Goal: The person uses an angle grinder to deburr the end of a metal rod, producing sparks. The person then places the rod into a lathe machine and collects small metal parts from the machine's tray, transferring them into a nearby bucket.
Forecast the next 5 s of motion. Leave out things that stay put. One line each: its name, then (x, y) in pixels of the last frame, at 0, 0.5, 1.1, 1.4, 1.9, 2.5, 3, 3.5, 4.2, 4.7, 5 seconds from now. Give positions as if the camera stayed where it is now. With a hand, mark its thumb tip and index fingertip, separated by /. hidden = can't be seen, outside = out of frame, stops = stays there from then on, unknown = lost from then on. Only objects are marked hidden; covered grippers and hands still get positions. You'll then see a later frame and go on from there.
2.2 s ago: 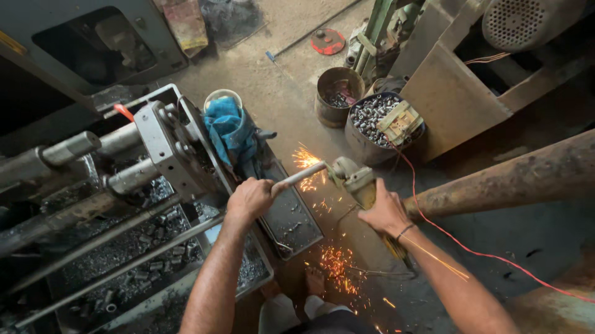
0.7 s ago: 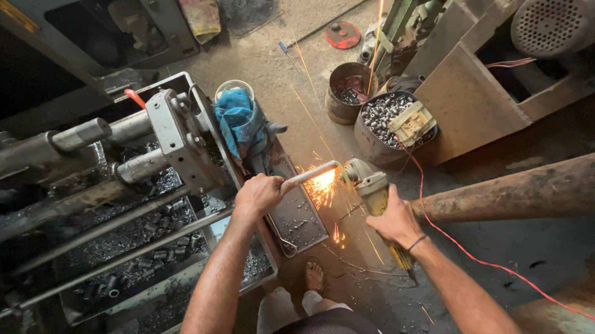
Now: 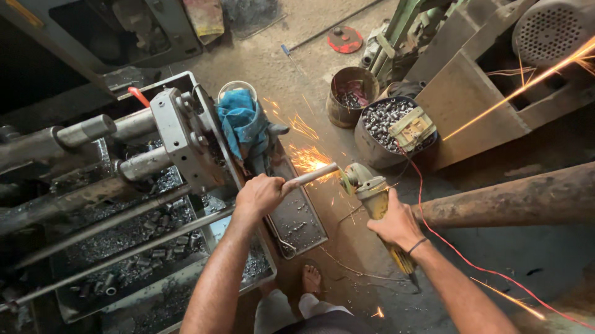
yellow angle grinder with green disc: (377, 204) (378, 206) (404, 219) (383, 214) (373, 219) (352, 226) (338, 223) (350, 210) (353, 206) stops
long steel rod: (191, 227) (188, 226) (182, 216) (156, 229) (111, 253) (120, 250) (146, 238) (176, 225) stops
left hand: (296, 183)/(281, 192) (294, 185)/(274, 195) (257, 193)/(243, 184) (222, 206)/(208, 200) (196, 224)/(168, 227) (197, 240)/(177, 234) (226, 212)/(207, 214) (261, 198)/(239, 202) (273, 197)/(250, 200) stops
right hand: (371, 220)/(389, 189) (372, 224)/(391, 198) (388, 228)/(412, 207) (367, 225)/(389, 200) (360, 229)/(376, 206) (345, 238)/(359, 211) (334, 238)/(349, 204) (345, 226)/(359, 191) (347, 221)/(361, 191) (349, 220)/(362, 193) (352, 226)/(367, 194)

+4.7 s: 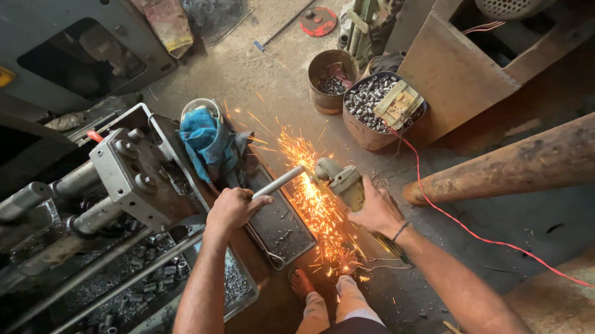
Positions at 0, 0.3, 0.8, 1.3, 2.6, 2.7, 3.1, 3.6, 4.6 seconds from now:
yellow angle grinder with green disc: (354, 195) (356, 197) (359, 196) (359, 194) (403, 158) (411, 153) (419, 127) (418, 112) (409, 122)
long steel rod: (186, 244) (185, 245) (187, 246) (188, 246) (209, 216) (210, 212) (189, 223) (195, 216) (195, 216)
left hand: (272, 201)/(252, 205) (273, 200)/(252, 206) (275, 200)/(254, 204) (275, 200)/(254, 206) (312, 164)/(290, 165) (311, 163)/(286, 156) (275, 180)/(251, 165) (384, 197)/(398, 184) (415, 185)/(414, 176)
right hand: (349, 210)/(359, 180) (355, 216)/(364, 180) (355, 214)/(366, 180) (356, 212)/(367, 179) (391, 173)/(400, 150) (399, 166)/(405, 147) (411, 141)/(411, 133) (409, 120)/(403, 125) (401, 136)/(391, 136)

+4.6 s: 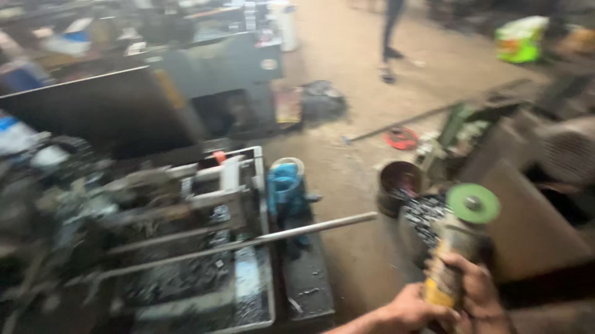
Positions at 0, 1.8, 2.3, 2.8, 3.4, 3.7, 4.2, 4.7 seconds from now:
yellow angle grinder with green disc: (457, 246) outside hidden hidden hidden hidden hidden hidden
right hand: (446, 257)/(436, 254) outside unknown

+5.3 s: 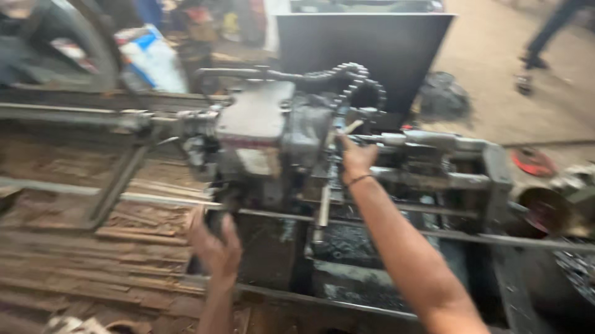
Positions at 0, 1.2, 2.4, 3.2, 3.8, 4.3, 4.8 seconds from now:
left hand: (226, 217)/(205, 208) (207, 144)/(212, 156) (212, 142)/(216, 155) (211, 141)/(215, 155) (213, 141)/(214, 153) (222, 154)/(207, 156) (329, 259)/(321, 248)
right hand: (339, 131)/(354, 130) (341, 131)/(355, 134) (343, 130)/(353, 132) (344, 129)/(360, 136) (346, 130)/(355, 133) (382, 178)/(385, 168) (386, 257)/(385, 235)

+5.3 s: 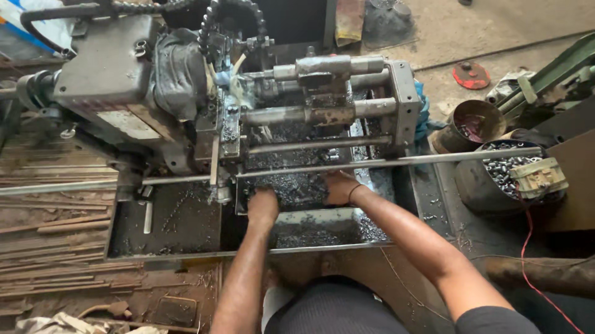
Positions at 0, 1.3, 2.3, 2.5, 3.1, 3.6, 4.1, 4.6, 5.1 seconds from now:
handful of small metal bushings: (302, 193) (302, 193) (323, 187) (338, 185) (289, 202) (342, 198) (348, 197) (309, 193) (318, 194)
left hand: (272, 195)/(270, 194) (295, 203)/(287, 195) (269, 196)/(270, 199) (273, 199)/(273, 201) (291, 191)/(296, 194) (308, 195)/(299, 193) (309, 192)/(307, 190) (303, 195)/(302, 194) (295, 189)/(298, 185)
right hand: (325, 202)/(321, 185) (335, 205)/(336, 187) (318, 187)/(317, 181) (336, 186)/(333, 181) (332, 183)/(334, 186) (334, 190)/(331, 193) (334, 195)/(333, 191) (305, 202)/(310, 192) (326, 191)/(317, 192)

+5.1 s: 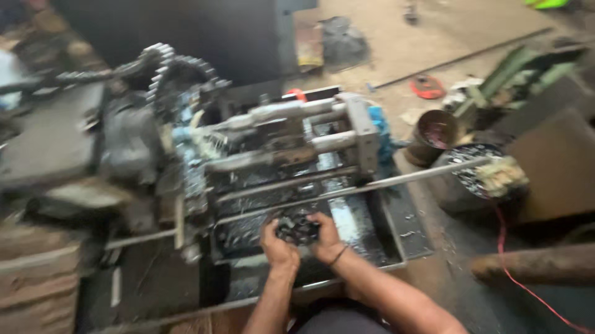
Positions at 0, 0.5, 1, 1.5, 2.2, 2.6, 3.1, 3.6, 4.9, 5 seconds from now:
handful of small metal bushings: (297, 229) (338, 236) (416, 257) (480, 138) hidden hidden hidden hidden hidden hidden
left hand: (278, 217)/(281, 212) (343, 230)/(345, 218) (412, 255)/(416, 242) (312, 241)/(313, 232) (216, 267)/(205, 262) (238, 255)/(228, 244) (263, 230)/(255, 223) (257, 227)/(248, 223) (259, 238)/(249, 232) (255, 236)/(246, 229)
right hand: (309, 214)/(300, 217) (349, 223)/(337, 222) (440, 254)/(430, 244) (525, 137)/(499, 138) (492, 206)/(486, 201) (341, 239)/(334, 228) (324, 211)/(316, 193) (315, 221)/(311, 207) (335, 232)/(320, 222) (328, 227)/(318, 218)

